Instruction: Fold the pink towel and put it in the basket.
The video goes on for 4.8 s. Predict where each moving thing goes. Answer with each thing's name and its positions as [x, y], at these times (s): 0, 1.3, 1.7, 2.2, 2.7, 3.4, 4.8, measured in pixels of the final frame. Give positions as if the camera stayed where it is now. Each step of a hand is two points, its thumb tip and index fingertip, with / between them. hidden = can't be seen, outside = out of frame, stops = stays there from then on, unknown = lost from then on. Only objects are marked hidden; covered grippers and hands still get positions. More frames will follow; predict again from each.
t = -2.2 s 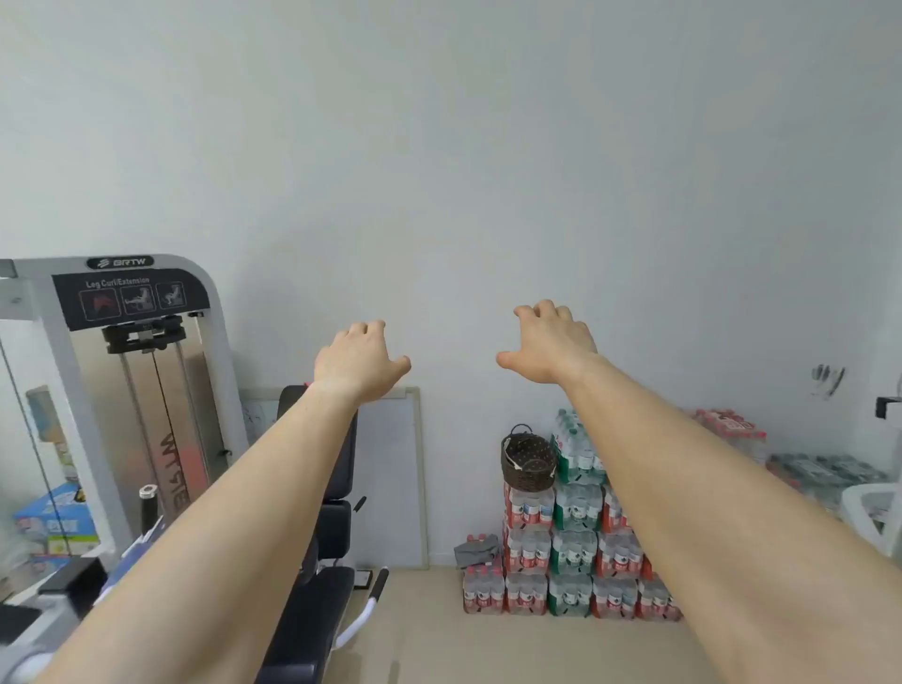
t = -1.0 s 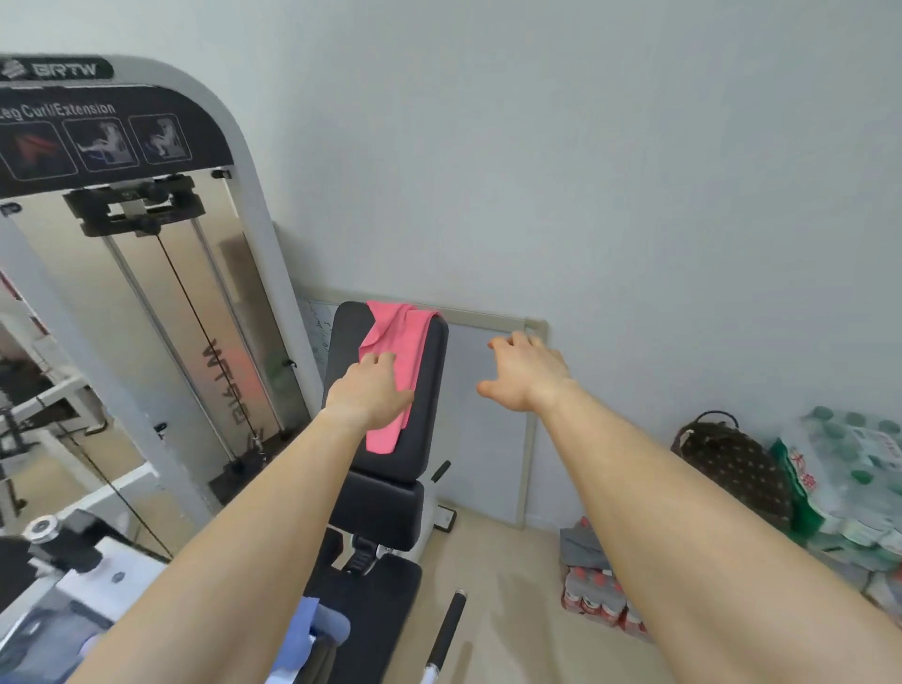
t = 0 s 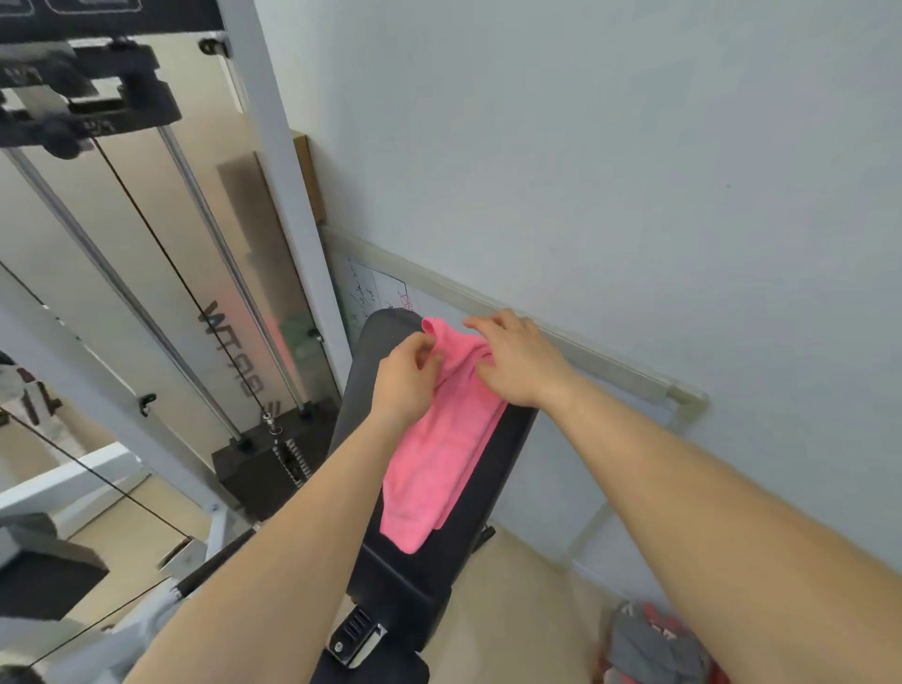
pink towel: [444, 430] outside outside outside outside outside outside
left hand: [436, 355]/[439, 352] outside outside outside outside outside outside
right hand: [486, 362]/[467, 323] outside unknown

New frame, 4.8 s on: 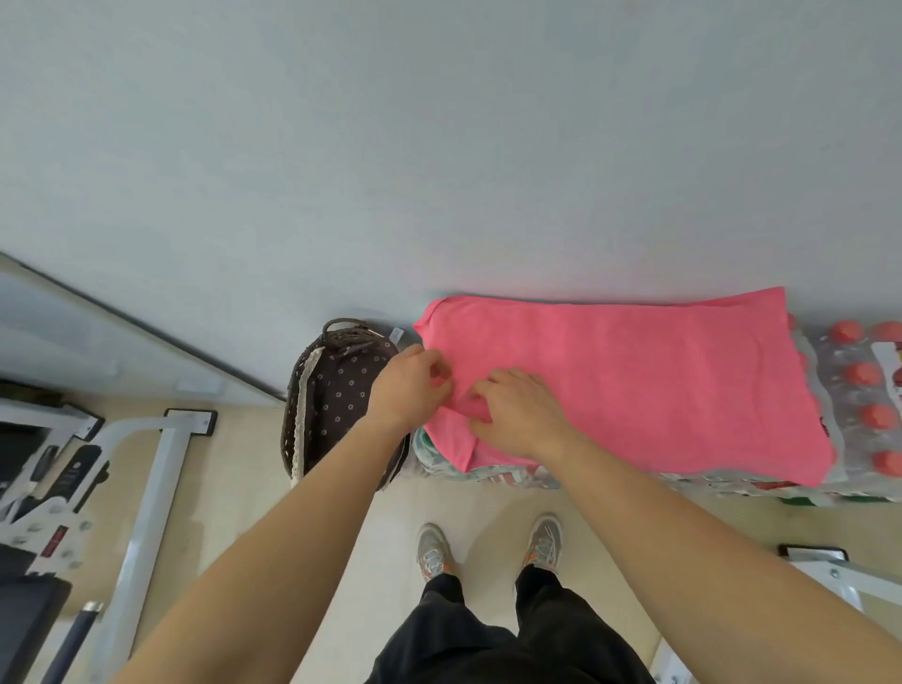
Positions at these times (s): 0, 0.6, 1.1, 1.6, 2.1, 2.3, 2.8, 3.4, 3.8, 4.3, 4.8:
pink towel: [627, 384] [610, 390] [611, 384] [619, 389] [598, 373] [603, 374] [631, 382] [609, 385] [592, 387] [576, 387] [602, 401]
left hand: [446, 384]/[448, 377] [416, 366]/[431, 349] [420, 334]/[416, 309] [631, 352]/[632, 332] [766, 379]/[780, 331] [790, 383]/[806, 337] [641, 363]/[645, 316] [431, 334]/[417, 318] [415, 331]/[436, 314] [409, 314]/[416, 277] [462, 276]/[484, 266]
right hand: [471, 421]/[473, 399] [450, 427]/[442, 410] [474, 416]/[462, 367] [706, 395]/[714, 353] [811, 447]/[804, 413] [836, 466]/[823, 429] [698, 402]/[700, 376] [445, 421]/[443, 404] [408, 438]/[436, 413] [424, 453]/[420, 421] [494, 432]/[493, 442]

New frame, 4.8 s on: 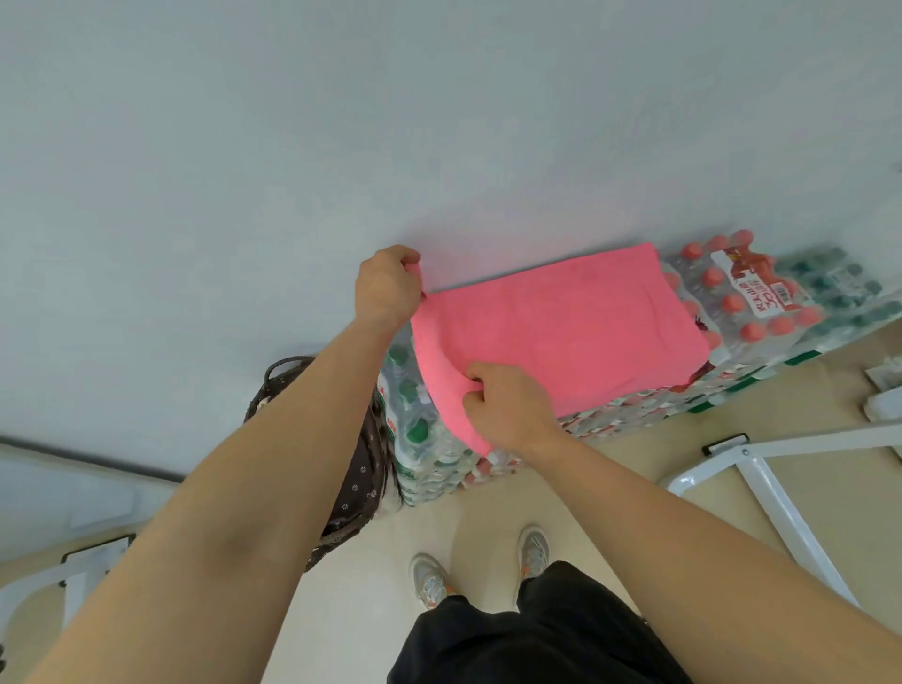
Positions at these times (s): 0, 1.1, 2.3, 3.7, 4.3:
pink towel: [557, 338] [628, 326] [622, 325] [657, 313] [653, 306]
left hand: [404, 273]/[419, 262] [656, 244]/[659, 238] [659, 250]/[652, 246] [692, 228]/[685, 230] [557, 271]/[550, 279]
right hand: [479, 396]/[482, 402] [723, 359]/[720, 354] [654, 259]/[646, 245] [696, 233]/[696, 235] [706, 194]/[705, 196]

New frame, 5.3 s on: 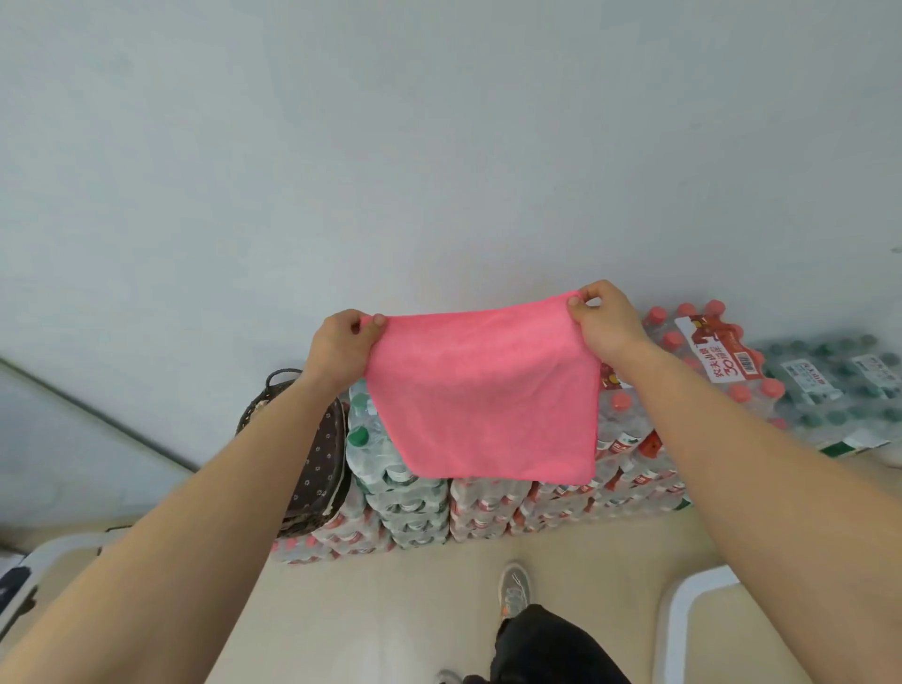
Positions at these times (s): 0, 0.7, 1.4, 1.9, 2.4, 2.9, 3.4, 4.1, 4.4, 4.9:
pink towel: [486, 391] [463, 333] [464, 356] [468, 363] [469, 366] [459, 371] [472, 366] [457, 355] [431, 354] [431, 354]
left hand: [380, 313]/[373, 339] [376, 276]/[377, 279] [395, 385]/[395, 384] [406, 404]/[406, 407] [450, 364]/[439, 342] [416, 363]/[402, 345] [395, 350]/[391, 340] [389, 344]/[387, 338] [366, 334]/[369, 327] [417, 311]/[421, 304]
right hand: [573, 294]/[573, 297] [530, 268]/[530, 263] [539, 359]/[538, 355] [547, 373]/[546, 371] [465, 358]/[465, 334] [483, 355]/[488, 328] [420, 386]/[425, 388] [392, 405]/[409, 385] [377, 395]/[381, 373] [442, 368]/[445, 358]

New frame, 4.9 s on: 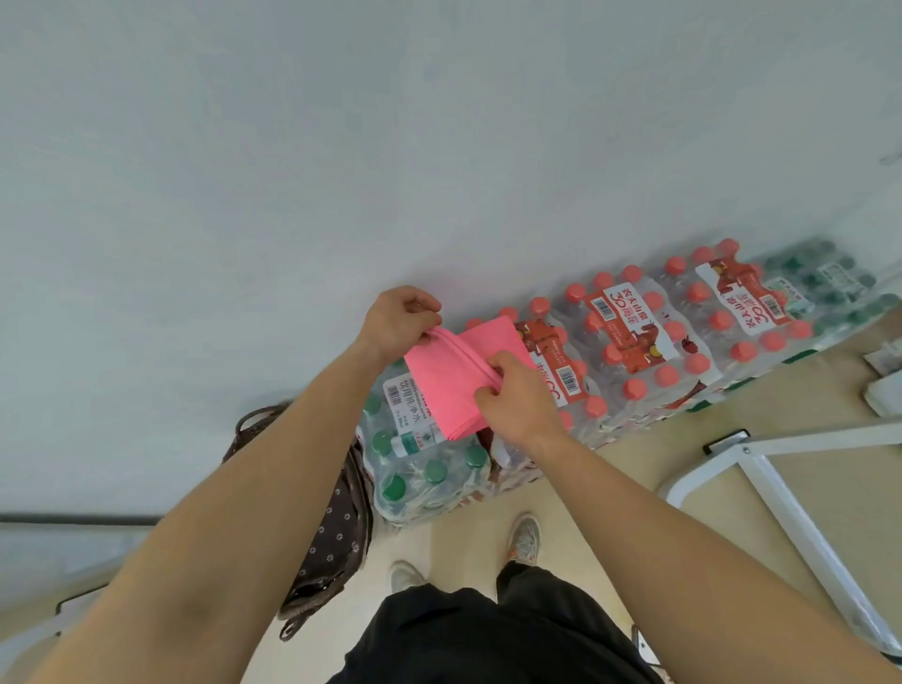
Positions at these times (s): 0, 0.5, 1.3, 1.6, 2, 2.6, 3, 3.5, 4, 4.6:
pink towel: [465, 374] [503, 367] [494, 371] [492, 373] [497, 370] [501, 361] [521, 369] [522, 372] [522, 361] [518, 356]
left hand: [432, 321]/[436, 310] [498, 314]/[514, 308] [485, 366]/[454, 340] [487, 368]/[455, 341] [475, 355]/[457, 333] [457, 353]/[447, 345] [511, 400]/[503, 387] [487, 423]/[499, 396] [488, 375]/[480, 367] [485, 351]/[465, 351]
right hand: [486, 391]/[485, 377] [547, 379]/[550, 370] [498, 366]/[496, 325] [498, 366]/[492, 326] [511, 393]/[500, 361] [486, 419]/[490, 381] [546, 408]/[525, 387] [573, 422]/[552, 395] [563, 357]/[558, 342] [552, 334]/[555, 328]

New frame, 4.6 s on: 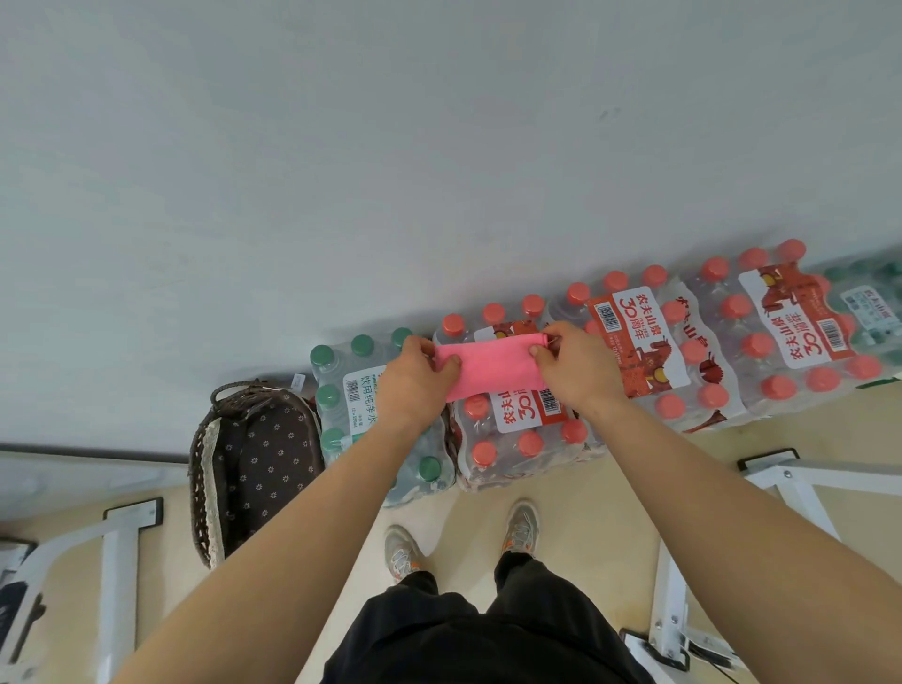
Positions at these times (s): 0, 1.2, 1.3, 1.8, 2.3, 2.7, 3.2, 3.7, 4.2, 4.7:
pink towel: [492, 365] [503, 365] [503, 366] [504, 369] [496, 372] [445, 385] [249, 481] [262, 513] [283, 520] [284, 524]
left hand: [453, 356]/[433, 353] [493, 364]/[478, 335] [495, 368]/[477, 342] [502, 376]/[467, 335] [506, 386]/[447, 341] [447, 390]/[418, 376] [236, 473]/[217, 479] [243, 497]/[230, 507] [264, 521]/[265, 499] [256, 515]/[255, 515]
right hand: [535, 344]/[542, 336] [514, 364]/[516, 325] [510, 365]/[514, 333] [509, 382]/[507, 341] [509, 394]/[516, 360] [466, 411]/[465, 383] [264, 477]/[274, 462] [291, 502]/[282, 495] [298, 499]/[299, 501] [287, 495]/[284, 484]

